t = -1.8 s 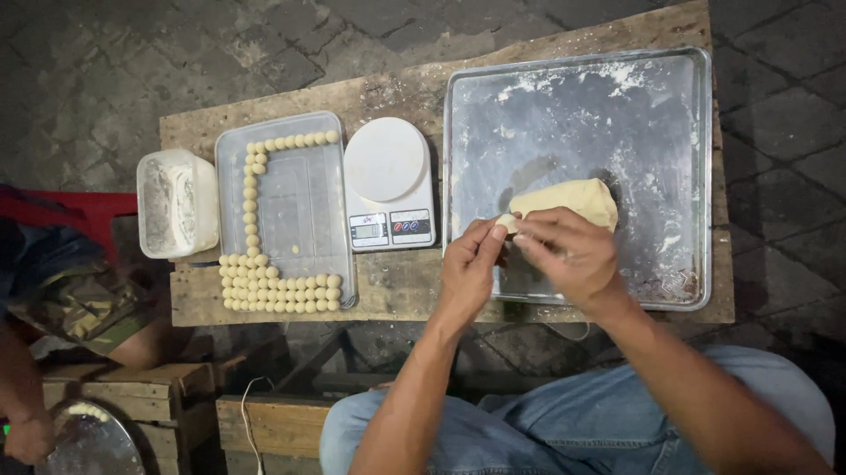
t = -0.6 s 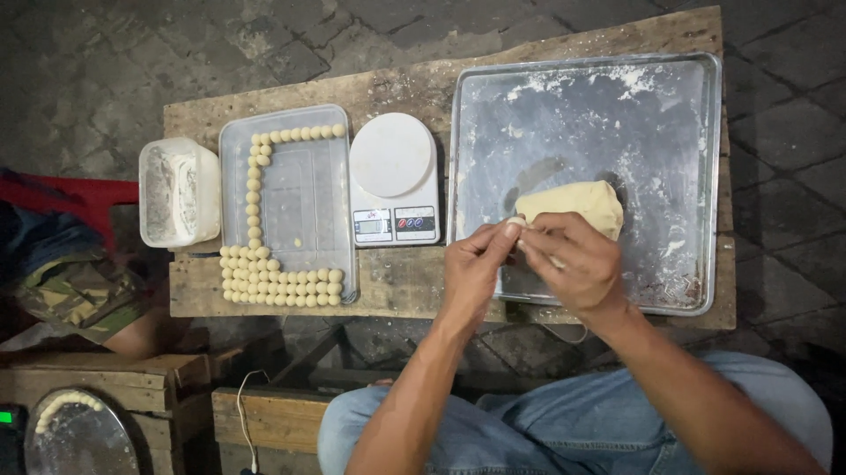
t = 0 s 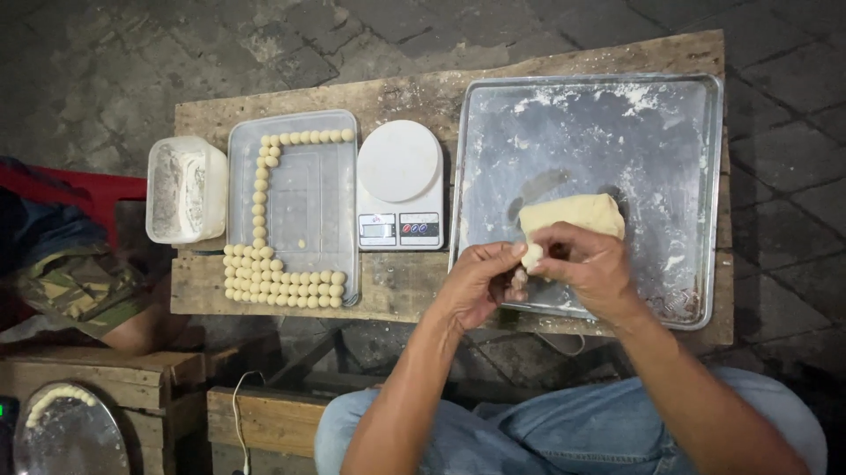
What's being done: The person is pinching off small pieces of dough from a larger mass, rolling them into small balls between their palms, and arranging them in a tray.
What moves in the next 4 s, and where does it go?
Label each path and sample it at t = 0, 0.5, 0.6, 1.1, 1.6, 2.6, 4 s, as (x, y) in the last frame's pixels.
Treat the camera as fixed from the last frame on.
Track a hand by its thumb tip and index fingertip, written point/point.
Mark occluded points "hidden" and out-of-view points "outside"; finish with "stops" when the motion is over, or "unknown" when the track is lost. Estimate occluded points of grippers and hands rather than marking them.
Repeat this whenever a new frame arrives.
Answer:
small dough ball: (531, 256) hidden hidden hidden hidden hidden (365, 253)
left hand: (521, 246)/(524, 258) (513, 245)/(526, 225) (550, 287)/(567, 273) (468, 251)/(536, 203) (483, 289)/(577, 255) (488, 425)/(526, 354) (360, 268)/(358, 241)
right hand: (530, 269)/(538, 247) (515, 271)/(525, 222) (545, 267)/(538, 198) (458, 361)/(450, 284) (434, 389)/(426, 312) (480, 414)/(474, 350) (656, 261)/(656, 218)

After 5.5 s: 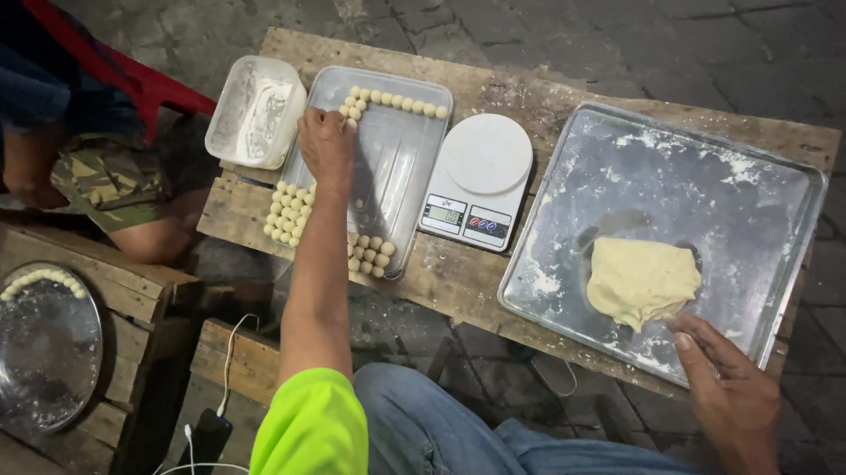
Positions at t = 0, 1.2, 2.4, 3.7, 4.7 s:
small dough ball: hidden hidden hidden (695, 285) (517, 169)
left hand: (350, 128)/(342, 119) (354, 126)/(326, 94) (657, 338)/(660, 277) (700, 314)/(705, 274) (525, 196)/(510, 176)
right hand: (683, 346)/(683, 324) (673, 322)/(680, 307) (687, 299)/(715, 283) (722, 297)/(706, 284) (727, 297)/(736, 288)

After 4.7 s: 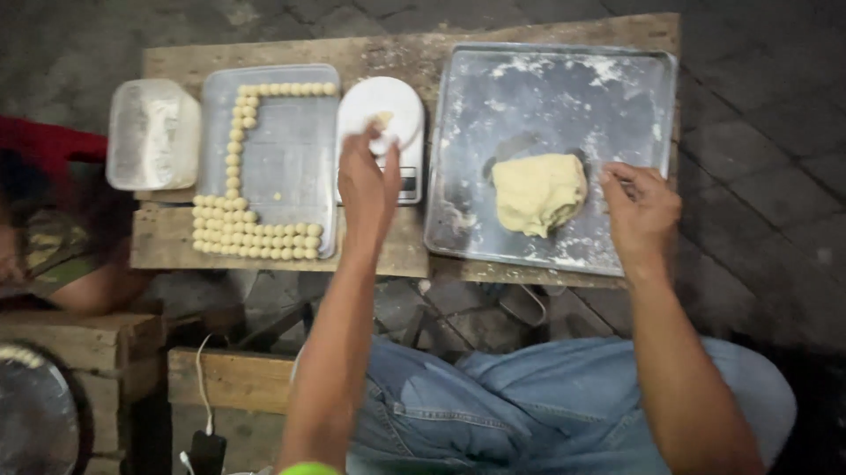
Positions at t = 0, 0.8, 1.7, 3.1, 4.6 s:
small dough ball: (382, 121) (381, 121) (379, 121) (526, 203) (543, 209)
left hand: (396, 143)/(376, 129) (549, 219)/(539, 187) (383, 128)/(364, 109) (533, 210)/(522, 191) (535, 199)/(532, 207)
right hand: (606, 180)/(611, 169) (576, 182)/(580, 174) (549, 196)/(553, 193) (539, 217)/(537, 200) (542, 220)/(551, 210)

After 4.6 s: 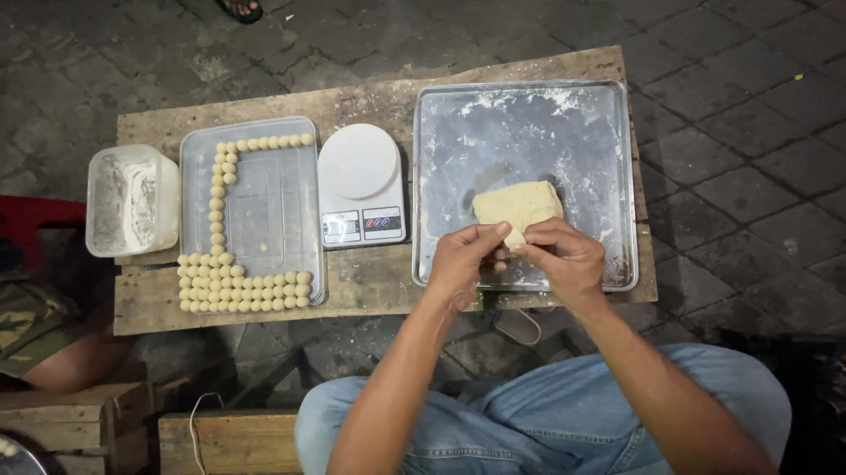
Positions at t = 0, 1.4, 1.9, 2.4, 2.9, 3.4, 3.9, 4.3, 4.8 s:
small dough ball: (514, 239) (516, 238) (518, 228) (517, 236) (500, 228) hidden hidden hidden hidden
left hand: (507, 228)/(505, 236) (508, 228)/(516, 251) (519, 236)/(510, 221) (511, 224)/(518, 244) (500, 229)/(498, 206) (496, 218)/(548, 228) (487, 332)/(470, 246) (524, 287)/(536, 282) (448, 215)/(509, 190)
right hand: (515, 248)/(523, 238) (514, 246)/(525, 232) (530, 234)/(533, 222) (521, 240)/(528, 226) (502, 248)/(503, 239) (486, 319)/(482, 249) (490, 315)/(491, 245) (519, 284)/(514, 215) (477, 331)/(468, 273)

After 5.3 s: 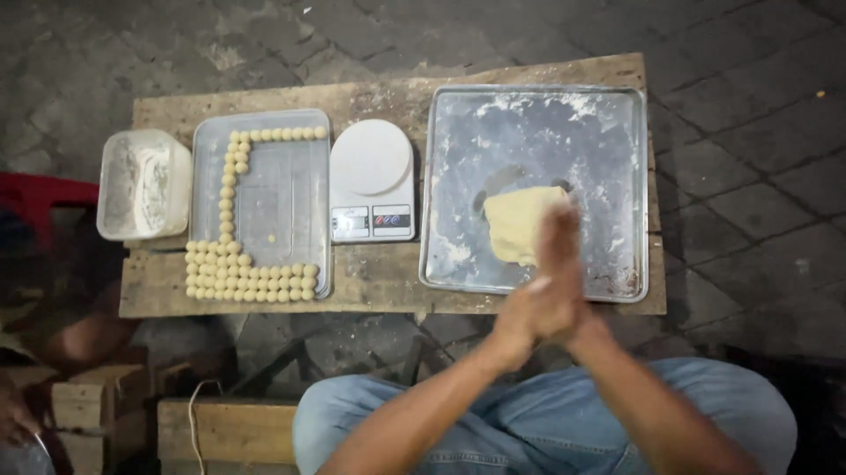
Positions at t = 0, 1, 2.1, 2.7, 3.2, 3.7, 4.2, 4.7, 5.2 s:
small dough ball: hidden hidden hidden hidden hidden hidden (353, 207) (230, 187) (230, 186)
left hand: (568, 307)/(559, 282) (520, 254)/(549, 245) (530, 281)/(543, 267) (492, 243)/(531, 219) (535, 284)/(543, 273) (526, 251)/(546, 250) (366, 216)/(357, 196) (235, 195)/(218, 174) (239, 193)/(220, 181)
right hand: (533, 282)/(544, 223) (533, 299)/(537, 230) (528, 272)/(543, 214) (488, 313)/(494, 249) (517, 272)/(530, 219) (535, 276)/(541, 203) (547, 231)/(555, 185) (538, 221)/(536, 185) (535, 215)/(535, 181)

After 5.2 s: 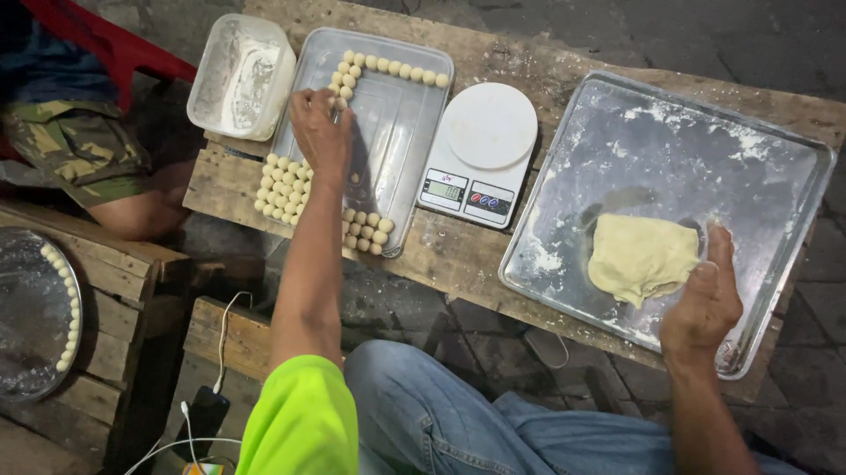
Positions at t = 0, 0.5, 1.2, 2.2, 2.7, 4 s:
small dough piece: hidden hidden hidden hidden (664, 311) (549, 144)
left hand: (343, 114)/(330, 96) (230, 195)/(216, 181) (595, 348)/(605, 324) (592, 328)/(596, 325) (582, 311)/(588, 307) (555, 162)/(555, 150)
right hand: (707, 267)/(715, 228) (698, 282)/(740, 252) (700, 313)/(719, 302) (675, 286)/(678, 273) (664, 331)/(672, 313) (682, 325)/(669, 316)

